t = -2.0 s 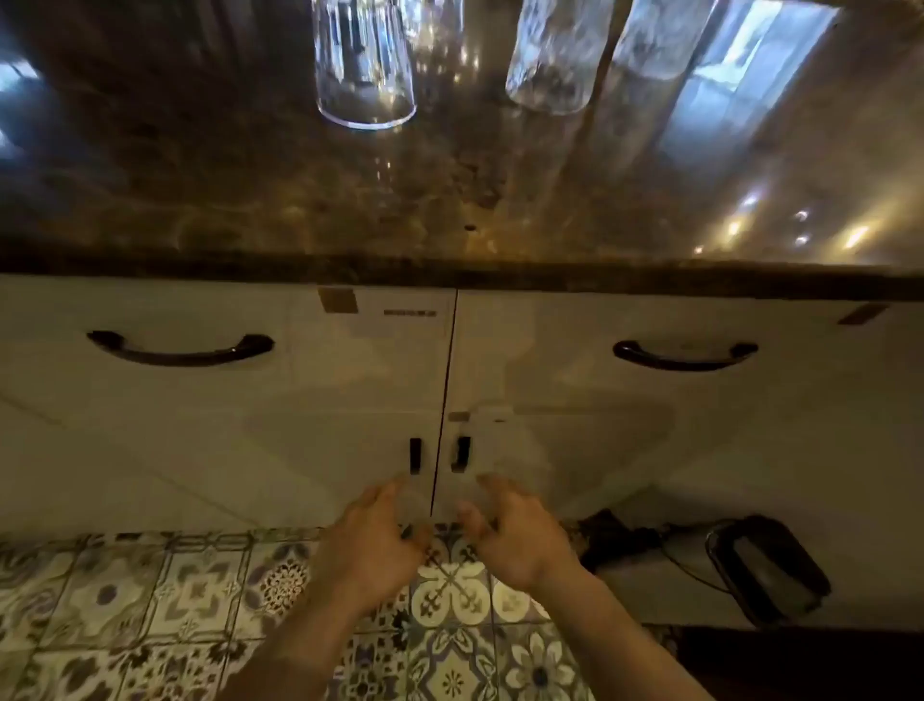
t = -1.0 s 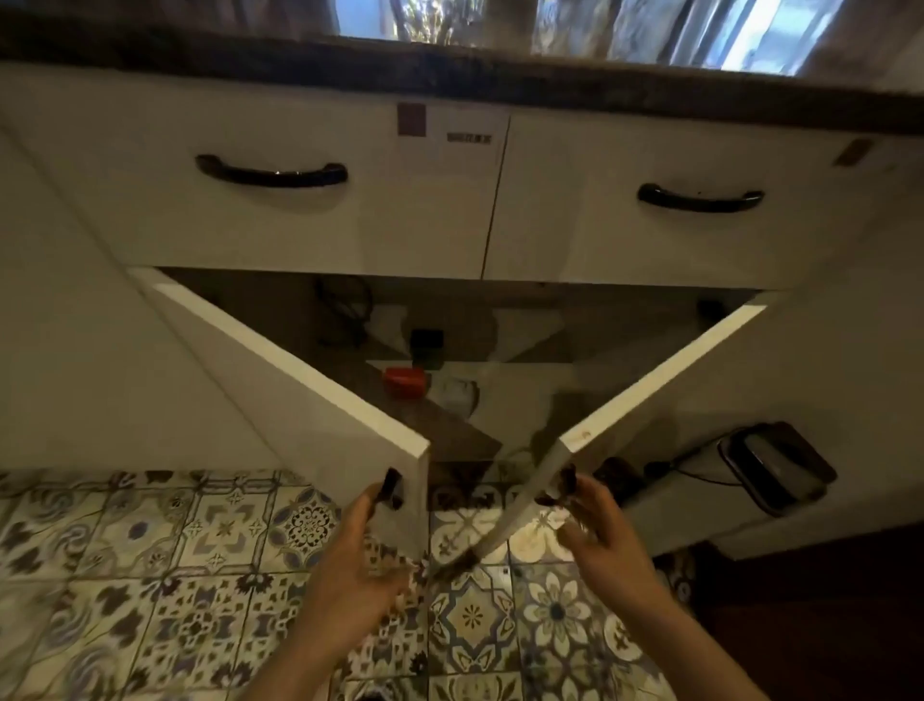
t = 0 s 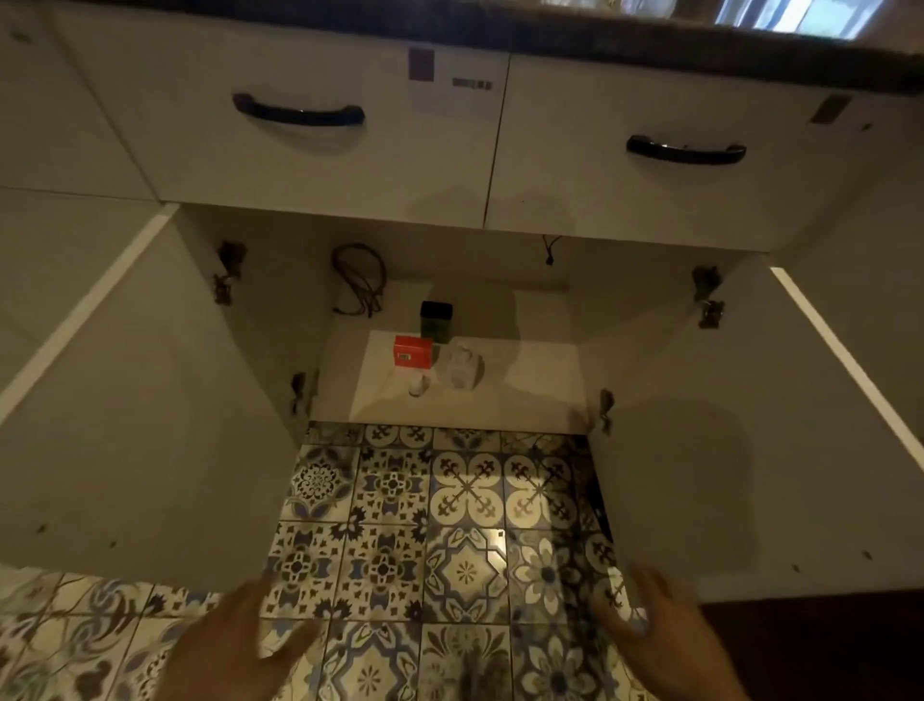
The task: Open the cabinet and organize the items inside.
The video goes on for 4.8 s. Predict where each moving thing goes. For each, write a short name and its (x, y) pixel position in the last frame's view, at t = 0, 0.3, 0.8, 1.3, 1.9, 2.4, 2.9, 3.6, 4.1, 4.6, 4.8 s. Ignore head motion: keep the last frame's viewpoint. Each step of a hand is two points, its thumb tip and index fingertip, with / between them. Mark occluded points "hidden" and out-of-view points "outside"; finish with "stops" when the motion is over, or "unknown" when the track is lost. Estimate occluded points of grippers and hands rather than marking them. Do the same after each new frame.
small white bottle: (419, 384) (419, 384) (419, 384) (419, 382) (420, 379) (342, 338) (337, 334) (331, 328) hidden hidden hidden
white pump bottle: (463, 367) (463, 367) (463, 367) (463, 367) (461, 367) (416, 361) (370, 356) (348, 343) (328, 341) stops
left hand: (322, 628)/(287, 561) (488, 464)/(448, 396) (483, 415)/(450, 362) (429, 397)/(412, 363) (421, 385)/(421, 374) (340, 345)/(342, 328) (336, 329)/(338, 313) (387, 407)/(374, 389) (381, 411)/(371, 404) (393, 414)/(378, 394) (398, 379)/(382, 360)
right hand: (588, 588)/(626, 551) (488, 446)/(514, 392) (510, 403)/(533, 362) (457, 378)/(473, 357) (460, 379)/(464, 352) unknown

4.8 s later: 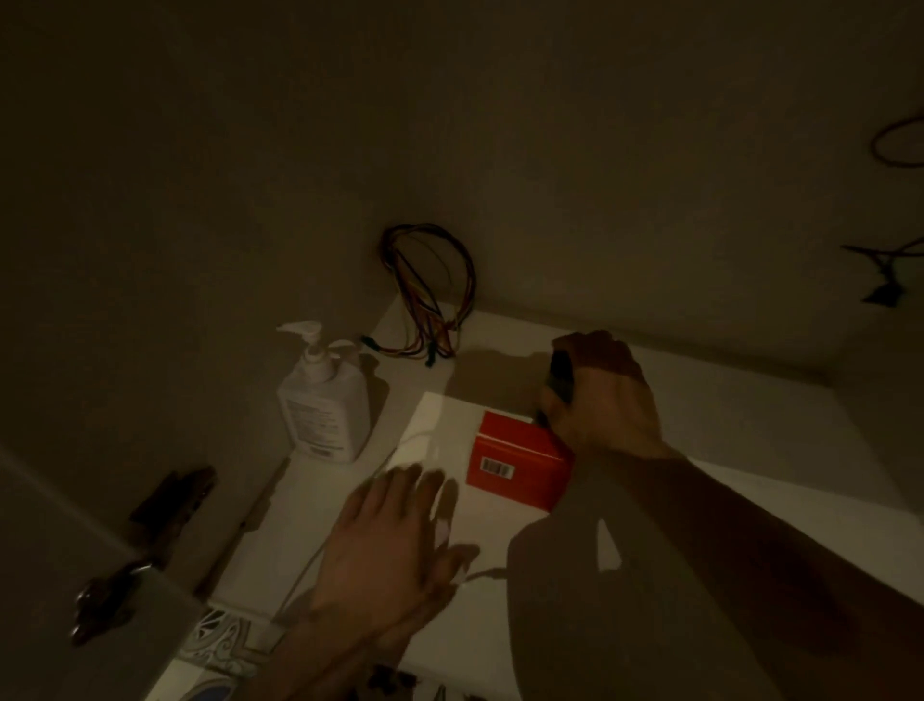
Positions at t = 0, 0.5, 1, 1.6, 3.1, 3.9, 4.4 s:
red cardboard box: (520, 461) (537, 470) (449, 532) (315, 545) (281, 524) stops
green tin with black lid: (560, 390) (576, 398) (519, 423) (305, 427) (299, 441) stops
left hand: (479, 545)/(443, 470) (520, 496)/(550, 430) (419, 536)/(468, 476) (289, 605)/(319, 504) (595, 575)/(558, 465) (627, 526)/(580, 432) (917, 693)/(744, 485)
right hand: (544, 393)/(558, 349) (593, 402)/(601, 342) (522, 429)/(518, 381) (294, 453)/(316, 382) (595, 462)/(620, 433) (661, 507)/(684, 473) outside

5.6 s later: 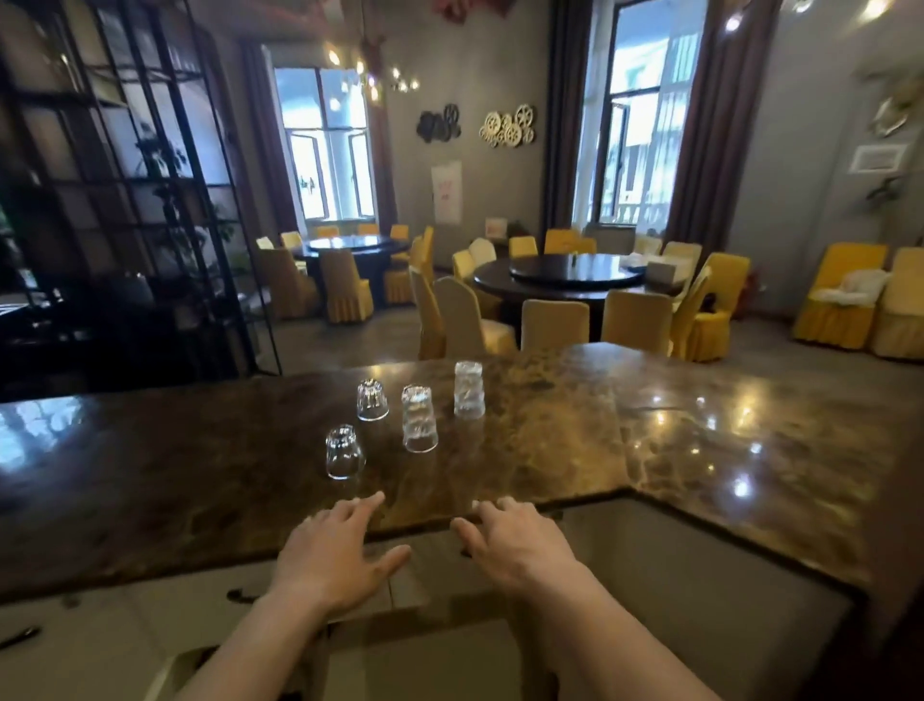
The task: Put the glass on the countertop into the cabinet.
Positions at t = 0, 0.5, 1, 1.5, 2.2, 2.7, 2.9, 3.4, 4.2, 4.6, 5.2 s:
short clear glass: (344, 451) (344, 451) (344, 451) (349, 451) (349, 405) (367, 412) (368, 416) (373, 423) (372, 414) stops
short clear glass: (371, 400) (371, 400) (371, 400) (371, 400) (371, 400) (371, 400) (371, 400) (371, 400) (371, 400) (374, 406) (359, 377)
tall textured glass: (419, 418) (419, 418) (419, 418) (419, 418) (412, 395) (427, 398) (426, 401) (426, 405) (427, 413) stops
tall textured glass: (469, 389) (469, 389) (469, 389) (469, 389) (469, 389) (469, 389) (469, 389) (469, 389) (469, 389) (464, 390) (459, 371)
left hand: (411, 541)/(383, 482) (379, 447)/(350, 395) (357, 436)/(343, 389) (336, 458)/(374, 428) (363, 417)/(347, 390) (386, 433)/(367, 396) (388, 438)/(369, 401) (393, 441)/(369, 410) (370, 402)/(379, 356) (363, 409)/(392, 389) (373, 385)/(348, 369)
right hand: (456, 517)/(475, 508) (421, 430)/(439, 396) (390, 419)/(398, 379) (392, 423)/(373, 399) (414, 413)/(421, 369) (410, 414)/(430, 388) (409, 419)/(427, 390) (407, 422)/(426, 393) (466, 391)/(438, 367) (460, 395)/(452, 378) (456, 386)/(468, 362)

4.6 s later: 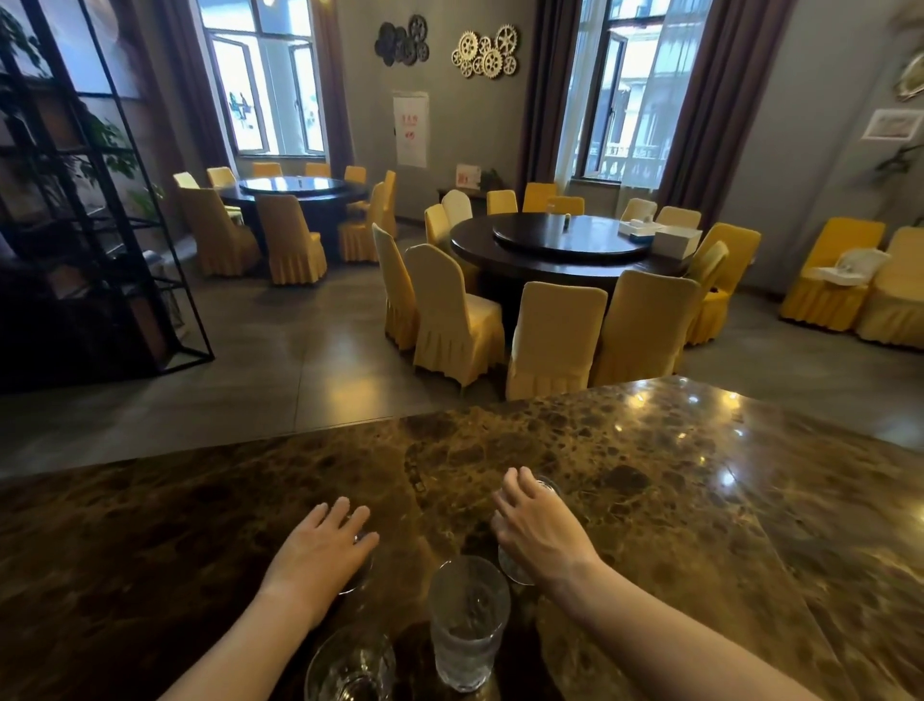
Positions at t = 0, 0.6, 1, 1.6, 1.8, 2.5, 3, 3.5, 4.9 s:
short clear glass: (351, 671) (351, 671) (351, 671) (351, 671) (351, 671) (351, 671) (347, 685) outside outside
short clear glass: (346, 564) (314, 536) (337, 520) (344, 546) (342, 551) (327, 561) (330, 564) (264, 604) (274, 612)
tall textured glass: (525, 532) (519, 502) (522, 506) (539, 529) (540, 531) (525, 537) (525, 537) (525, 537) (539, 536)
left hand: (324, 570)/(379, 518) (345, 550)/(290, 510) (373, 550)/(326, 500) (378, 586)/(332, 527) (378, 589)/(330, 531) (330, 666)/(291, 594) outside/(356, 600) outside/(287, 644) (516, 636)/(474, 531)
right hand: (515, 539)/(495, 497) (517, 538)/(534, 480) (492, 536)/(540, 494) (508, 563)/(553, 515) (511, 567)/(555, 520) (509, 476)/(512, 444) (342, 584)/(318, 520) (275, 621)/(258, 535) (532, 547)/(518, 468)

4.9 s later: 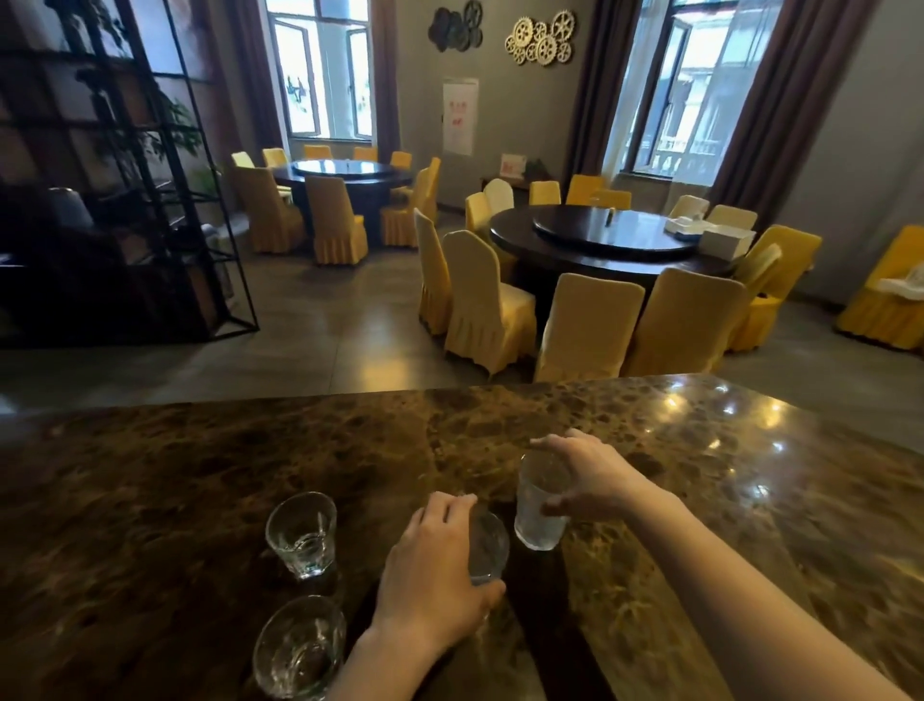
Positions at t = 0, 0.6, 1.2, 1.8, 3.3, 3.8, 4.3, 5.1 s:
short clear glass: (300, 650) (300, 650) (300, 650) (300, 650) (308, 652) (300, 650) outside outside
short clear glass: (303, 535) (303, 535) (303, 535) (303, 535) (292, 543) (293, 541) (287, 571) outside
tall textured glass: (476, 556) (460, 618) (461, 600) (462, 594) (448, 616) stops
tall textured glass: (544, 497) (444, 490) (423, 497) (425, 496) (432, 490) stops
left hand: (513, 578)/(483, 483) (493, 654)/(463, 537) (492, 628)/(459, 523) (489, 623)/(459, 518) (340, 678)/(332, 561) (325, 682)/(324, 570) outside/(232, 611) outside
right hand: (537, 508)/(531, 436) (434, 501)/(435, 429) (408, 509)/(409, 440) (413, 515)/(413, 443) (314, 554)/(260, 503) (310, 550)/(266, 502) (294, 596)/(258, 513) outside

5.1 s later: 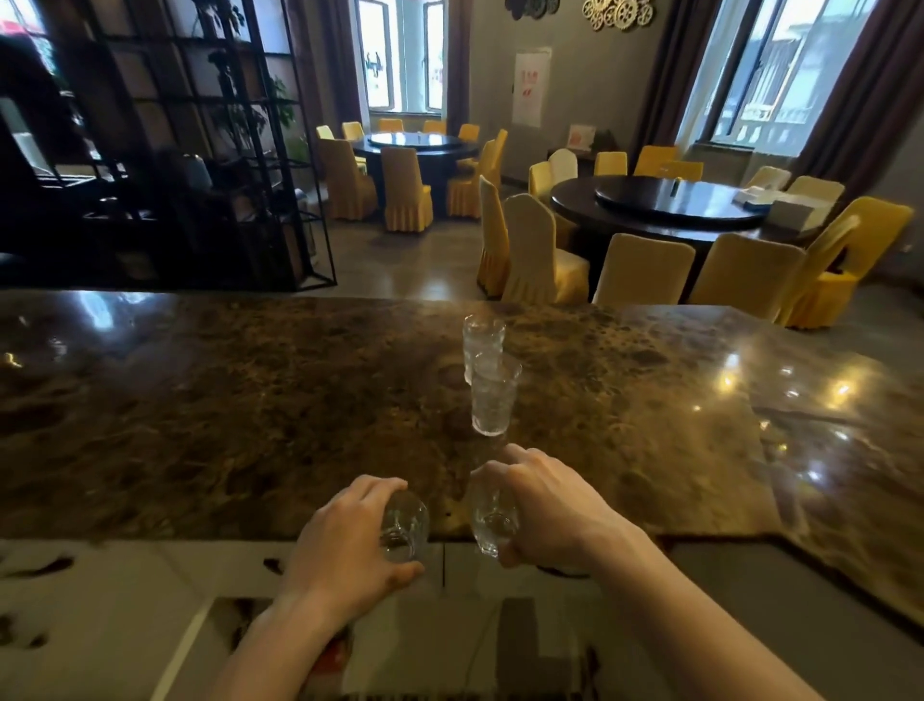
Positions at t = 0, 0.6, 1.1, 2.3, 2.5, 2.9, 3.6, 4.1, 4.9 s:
short clear glass: (400, 526) (385, 647) (384, 672) (400, 623) (402, 611) (411, 594) (414, 592) (410, 597) (407, 614)
short clear glass: (492, 513) (467, 649) (440, 679) (408, 681) (405, 670) (398, 652) stops
left hand: (433, 568)/(410, 473) (409, 691)/(400, 596) outside/(391, 633) (405, 642)/(395, 603) (409, 628)/(398, 593) (421, 610)/(411, 581) (424, 612)/(413, 580) (412, 594)/(399, 571) (391, 655)/(384, 632)
right hand: (492, 558)/(470, 470) (474, 680)/(454, 598) outside/(435, 644) (403, 696)/(405, 651) (404, 678)/(404, 640) (393, 671)/(397, 639) unknown

